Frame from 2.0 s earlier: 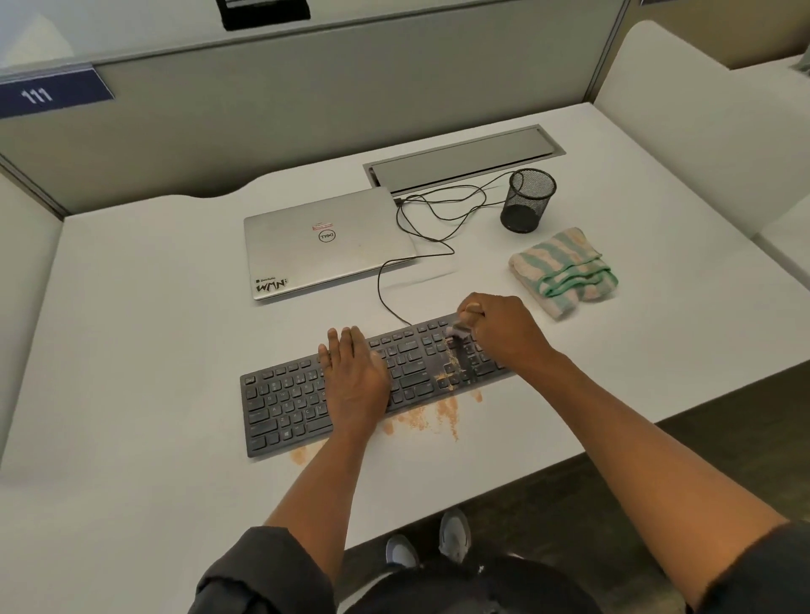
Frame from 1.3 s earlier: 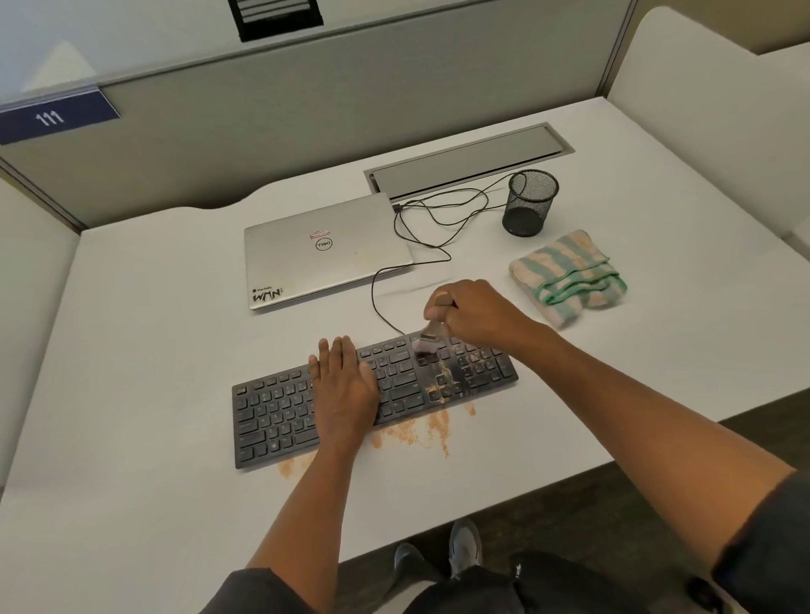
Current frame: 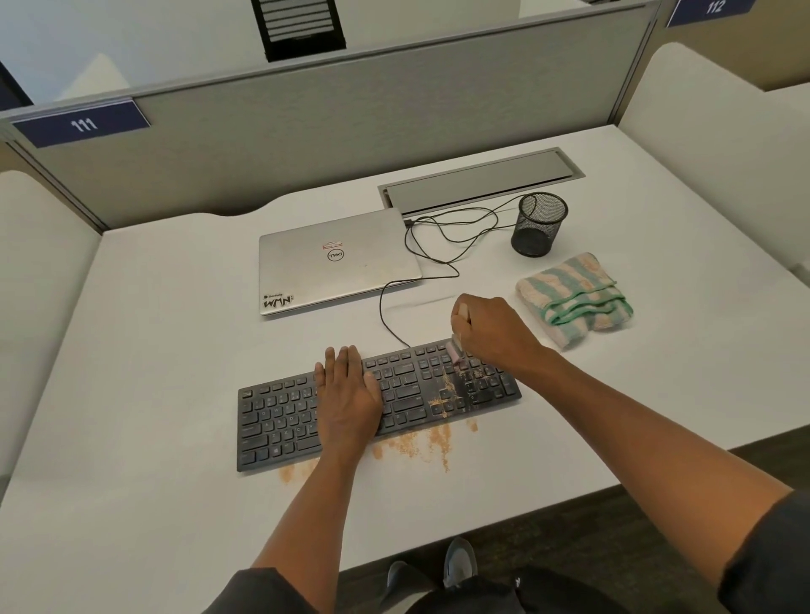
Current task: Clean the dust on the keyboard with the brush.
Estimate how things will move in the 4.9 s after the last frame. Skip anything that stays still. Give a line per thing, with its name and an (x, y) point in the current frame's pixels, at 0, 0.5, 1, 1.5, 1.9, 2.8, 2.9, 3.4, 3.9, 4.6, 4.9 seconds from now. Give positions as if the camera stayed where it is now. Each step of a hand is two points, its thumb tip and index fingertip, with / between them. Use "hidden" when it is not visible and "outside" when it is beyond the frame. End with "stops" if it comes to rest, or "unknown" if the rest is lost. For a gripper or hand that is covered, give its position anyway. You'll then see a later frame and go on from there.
small wooden-handled brush: (458, 337) (461, 336) (462, 333) (450, 350) (440, 340) (457, 352) (458, 339) (460, 366) (449, 375) (438, 363) (430, 367)
right hand: (457, 320)/(461, 332) (463, 332)/(460, 336) (462, 330)/(460, 338) (460, 344)/(448, 352) (439, 329)/(446, 342) (453, 329)/(458, 340) (455, 324)/(458, 337) (461, 351)/(467, 369) (462, 365)/(453, 378) (448, 362)/(445, 373) (447, 362)/(442, 370)

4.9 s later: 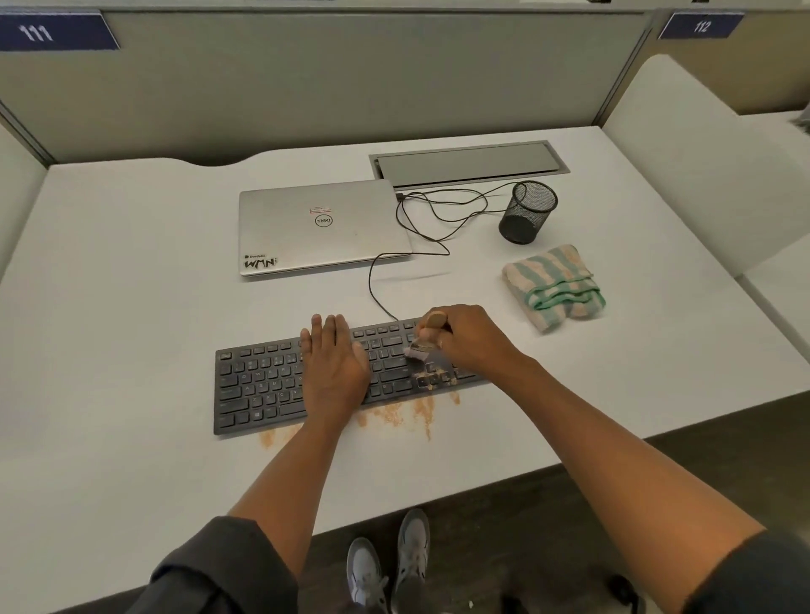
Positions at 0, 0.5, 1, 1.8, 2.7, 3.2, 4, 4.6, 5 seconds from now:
small wooden-handled brush: (424, 341) (431, 351) (439, 360) (464, 353) (443, 354) (442, 346) (440, 355) (434, 370) (437, 366)
right hand: (442, 336)/(436, 344) (437, 344)/(429, 350) (458, 351)/(445, 356) (466, 338)/(472, 353) (455, 346)/(452, 355) (453, 336)/(440, 340) (449, 334)/(445, 350) (445, 347)/(443, 363) (448, 349)/(445, 363)

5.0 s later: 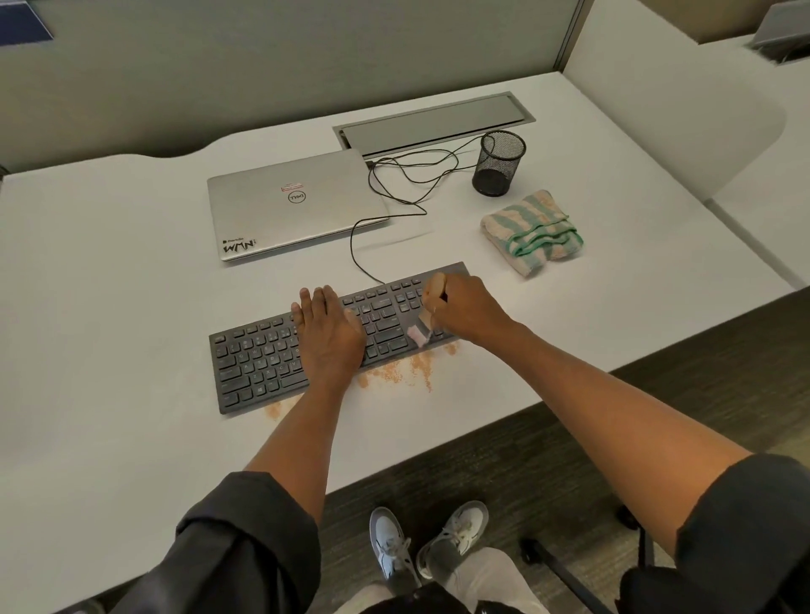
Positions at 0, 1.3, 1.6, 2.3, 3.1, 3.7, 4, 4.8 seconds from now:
small wooden-handled brush: (428, 315) (410, 315) (425, 310) (422, 313) (440, 297) (448, 316) (440, 305) (434, 305)
right hand: (436, 298)/(434, 311) (411, 288)/(416, 306) (426, 283)/(427, 300) (427, 285)/(428, 302) (445, 279)/(452, 300) (451, 288)/(457, 309) (444, 284)/(447, 303) (437, 280)/(440, 293)

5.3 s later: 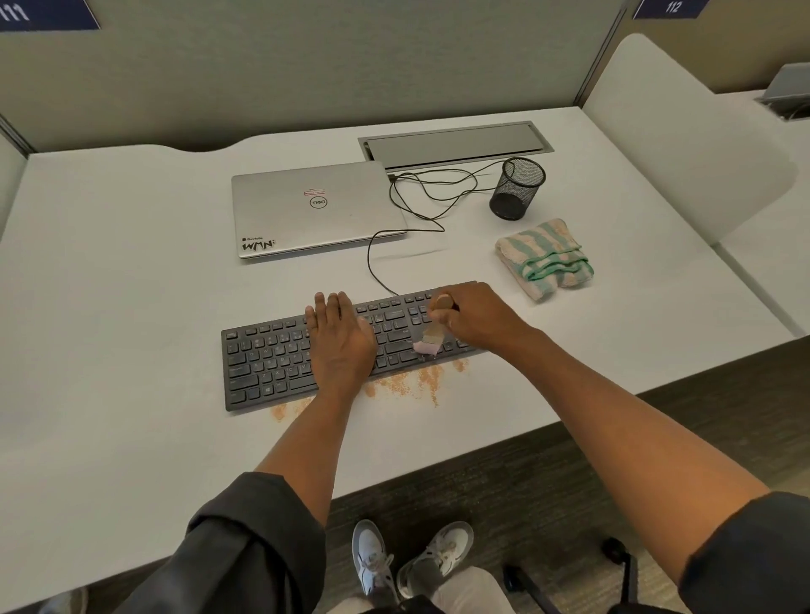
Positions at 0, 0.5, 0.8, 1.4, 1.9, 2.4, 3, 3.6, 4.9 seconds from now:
small wooden-handled brush: (435, 329) (454, 321) (433, 327) (441, 326) (441, 320) (450, 324) (467, 302) (459, 282) (479, 286)
left hand: (357, 321)/(336, 297) (357, 320)/(336, 298) (358, 321)/(337, 298) (357, 320)/(336, 297) (357, 320)/(336, 297) (357, 320)/(337, 296) (381, 314)/(365, 287) (404, 308)/(387, 282) (404, 308)/(386, 282)
right hand: (443, 314)/(436, 318) (447, 319)/(446, 311) (444, 317)/(443, 329) (453, 301)/(449, 314) (454, 299)/(451, 315) (461, 301)/(458, 315) (473, 276)/(471, 290) (461, 269)/(457, 277) (490, 281)/(482, 287)

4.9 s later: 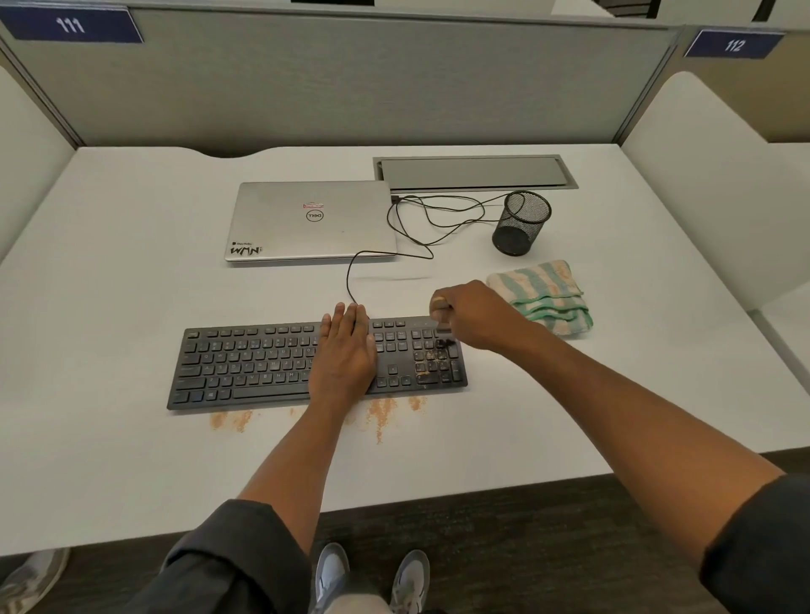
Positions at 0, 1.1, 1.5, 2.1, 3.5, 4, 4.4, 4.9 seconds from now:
small wooden-handled brush: (443, 322) (432, 315) (433, 350) (423, 343) (464, 356) (465, 343) (457, 359) (452, 353)
right hand: (455, 318)/(446, 323) (439, 296)/(437, 307) (441, 314)/(436, 328) (433, 330)/(423, 339) (471, 315)/(472, 323) (479, 316)/(473, 328) (468, 327)/(461, 342) (459, 325)/(457, 340)

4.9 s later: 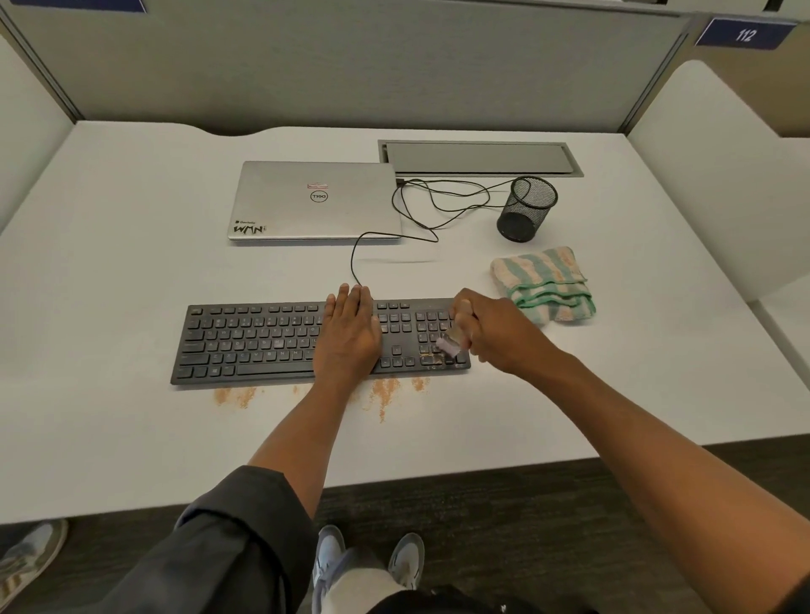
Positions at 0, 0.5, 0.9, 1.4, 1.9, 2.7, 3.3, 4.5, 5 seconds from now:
small wooden-handled brush: (457, 333) (449, 319) (457, 331) (477, 337) (481, 360) (453, 358) (441, 339) (432, 346) (443, 340)
right hand: (465, 305)/(462, 320) (456, 294)/(453, 305) (473, 306)/(468, 312) (492, 320)/(489, 328) (489, 346)/(488, 353) (457, 350)/(455, 353) (453, 336)/(436, 339) (444, 314)/(441, 322) (457, 313)/(449, 328)

